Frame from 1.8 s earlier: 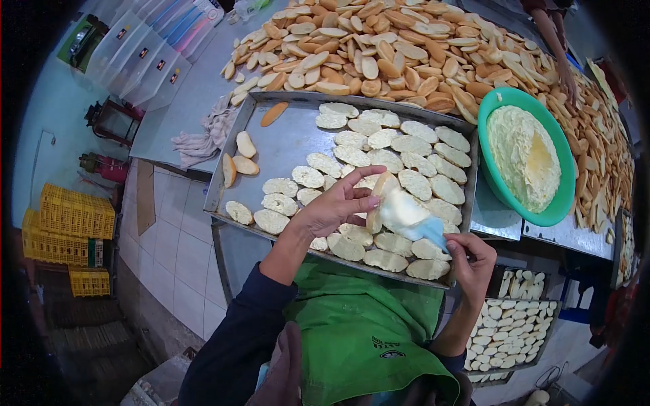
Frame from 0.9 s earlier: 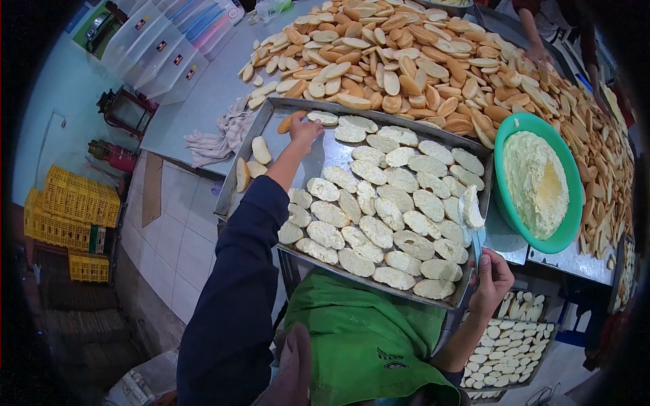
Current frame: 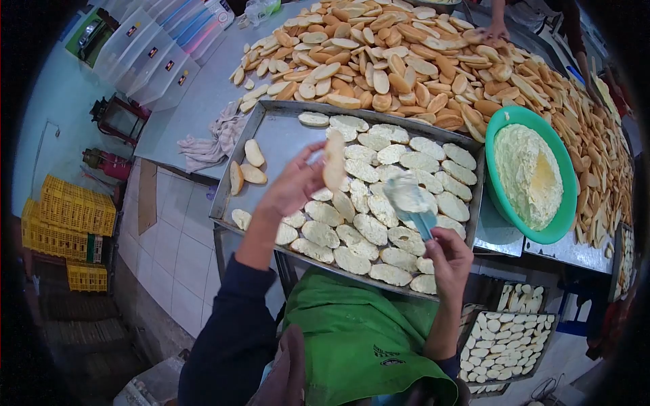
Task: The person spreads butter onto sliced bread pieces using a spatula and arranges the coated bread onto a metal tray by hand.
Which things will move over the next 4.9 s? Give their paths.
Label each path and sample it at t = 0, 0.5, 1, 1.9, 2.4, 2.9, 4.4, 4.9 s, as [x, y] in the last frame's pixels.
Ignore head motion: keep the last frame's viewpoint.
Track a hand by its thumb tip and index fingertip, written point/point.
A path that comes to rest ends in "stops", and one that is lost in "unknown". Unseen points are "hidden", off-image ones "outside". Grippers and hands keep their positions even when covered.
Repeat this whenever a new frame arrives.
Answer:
light blue spatula: [413, 203] [404, 214] [409, 222] [429, 209] [437, 197] [414, 219] [415, 205] [460, 201]
oval bread slice: [334, 160] [373, 190] [378, 191] [391, 235] [392, 221] [381, 227] [378, 216] [286, 116]
left hand: [322, 158]/[326, 144] [356, 192]/[365, 167] [366, 194]/[368, 163] [385, 220]/[393, 197] [381, 210]/[393, 190] [379, 208]/[388, 194] [368, 206]/[378, 193] [281, 115]/[286, 118]
right hand: [429, 242]/[432, 231] [431, 240]/[433, 229] [436, 246]/[440, 236] [456, 238]/[460, 227] [452, 234]/[457, 222] [444, 241]/[447, 230] [440, 235]/[442, 223] [467, 234]/[472, 223]

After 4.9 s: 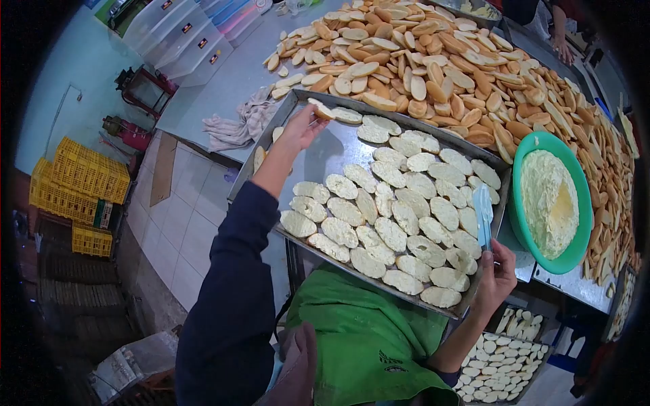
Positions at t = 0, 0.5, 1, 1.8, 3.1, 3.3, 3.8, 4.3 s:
light blue spatula: [483, 219] [494, 220] [520, 225] [562, 207] [435, 248] [437, 239] [453, 217] [506, 228]
oval bread slice: [277, 134] [277, 134] [284, 145] [305, 146] [403, 190] [426, 223] [419, 262] [313, 125]
left hand: [315, 107]/[319, 110] [316, 110]/[312, 111] [277, 144]/[290, 127] [295, 145]/[293, 132] [398, 198]/[397, 164] [413, 221]/[416, 188] [408, 254]/[427, 225] [307, 125]/[310, 125]
right hand: [486, 254]/[492, 243] [494, 256]/[501, 246] [526, 266]/[530, 255] [571, 216]/[573, 217] [461, 269]/[466, 259] [459, 262]/[465, 254] [467, 252]/[474, 244] [489, 260]/[494, 248]

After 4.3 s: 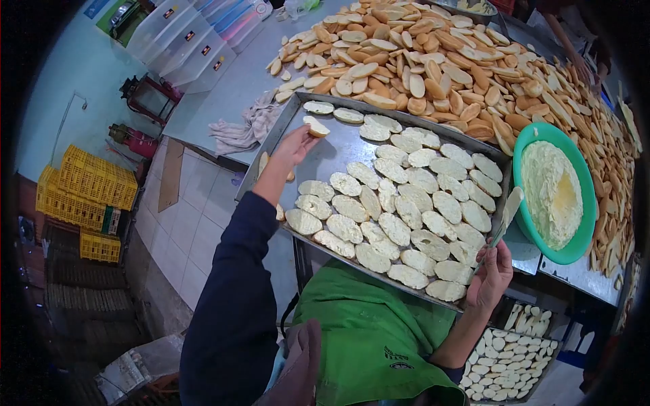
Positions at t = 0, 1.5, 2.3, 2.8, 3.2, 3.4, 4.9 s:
light blue spatula: [507, 217] [459, 210] [437, 217] [426, 216] [511, 195] [579, 209] [438, 230]
oval bread slice: [289, 176] [312, 157] [387, 197] [409, 224] [411, 229] [400, 217] [410, 190]
left hand: [310, 126]/[314, 125] [314, 150]/[316, 144] [381, 211]/[385, 167] [396, 221]/[402, 189] [395, 227]/[407, 197] [387, 213]/[395, 191] [397, 191]/[396, 166]
right hand: [492, 250]/[496, 238] [462, 246]/[460, 239] [458, 246]/[463, 236] [453, 242]/[457, 235] [526, 237]/[529, 231] [589, 232]/[590, 234] [461, 257]/[467, 247]

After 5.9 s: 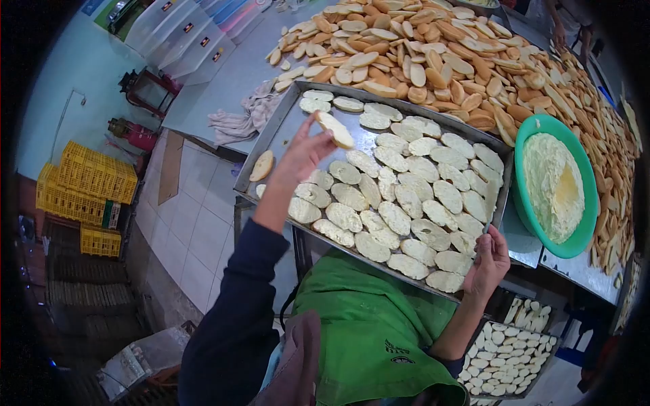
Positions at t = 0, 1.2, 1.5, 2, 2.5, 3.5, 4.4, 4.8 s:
light blue spatula: [490, 208] [492, 207] [477, 204] [400, 203] [403, 209] [441, 184] [419, 243] [411, 226]
oval bread slice: [334, 130] [307, 120] stops
oval bread slice: [262, 165] [265, 167] [293, 150] [379, 178] [392, 194] [397, 224] [395, 216] [383, 195]
left hand: [329, 136]/[321, 117] [264, 168]/[269, 154] [292, 154]/[285, 143] [357, 173]/[362, 171] [372, 192]/[384, 170] [374, 219]/[400, 191] [386, 221]/[401, 195] [373, 182]/[384, 176]
right hand: [483, 237]/[488, 228] [485, 239]/[488, 229] [474, 238]/[473, 229] [420, 235]/[416, 230] [425, 234]/[430, 224] [466, 223]/[471, 213] [451, 255]/[451, 254] [444, 243]/[447, 242]

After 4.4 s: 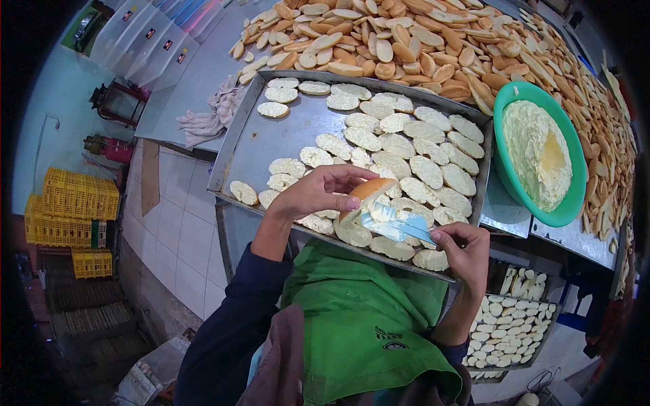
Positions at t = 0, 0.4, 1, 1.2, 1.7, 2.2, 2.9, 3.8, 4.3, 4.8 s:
light blue spatula: [399, 224] [388, 207] [398, 174] [415, 160] [382, 192] [381, 170] [405, 172] [432, 173] [428, 173] [444, 178]
oval bread slice: [367, 199] [352, 178] [357, 179] [362, 186] [353, 169] [365, 195] [355, 190] [264, 123] stops
left hand: [358, 205]/[373, 176] [341, 165]/[354, 157] [336, 166]/[355, 154] [343, 176]/[354, 153] [339, 182]/[337, 137] [342, 193]/[349, 153] [337, 183]/[344, 156] [264, 134]/[252, 118] [244, 188]/[249, 171] [289, 110]/[288, 99]
right hand: [434, 234]/[434, 233] [426, 222]/[429, 220] [436, 213]/[434, 195] [441, 205]/[438, 189] [425, 218]/[426, 203] [416, 206]/[418, 190] [436, 206]/[435, 191] [451, 211]/[457, 199] [447, 211]/[452, 198] [461, 219]/[469, 208]

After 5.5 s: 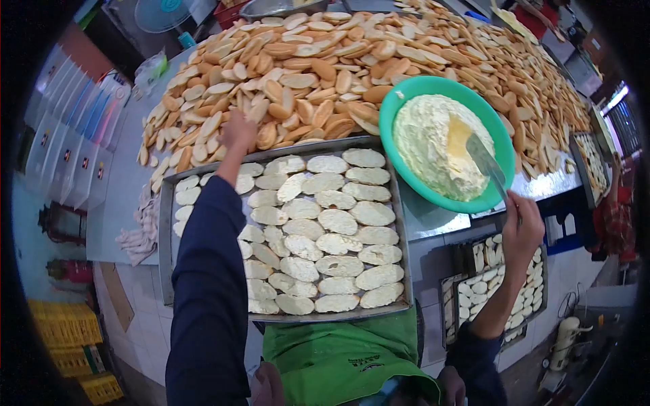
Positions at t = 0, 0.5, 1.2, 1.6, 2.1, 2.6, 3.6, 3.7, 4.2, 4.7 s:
light blue spatula: [487, 165] [474, 153] [338, 258] [345, 257] [327, 264] [351, 229] [377, 213] [380, 215] [387, 211] [387, 208]
long oval bread slice: [254, 114] [202, 221] [292, 273] [269, 272] [299, 285] [303, 310] [184, 224] [193, 212] [208, 194] [215, 194]
left hand: [255, 121]/[242, 117] [186, 206]/[186, 191] [279, 275]/[284, 235] [257, 281]/[262, 232] [287, 291]/[285, 249] [290, 316]/[292, 263] [188, 222]/[176, 215] [197, 209]/[183, 203] [206, 200]/[196, 192] [210, 157]/[201, 159]
right hand: [512, 202]/[512, 193] [493, 148]/[495, 145] [379, 278]/[377, 269] [376, 276]/[378, 265] [360, 273]/[365, 268] [367, 262]/[370, 251] [384, 254]/[386, 242] [388, 255]/[389, 243] [394, 252]/[396, 240] [393, 252]/[396, 240]

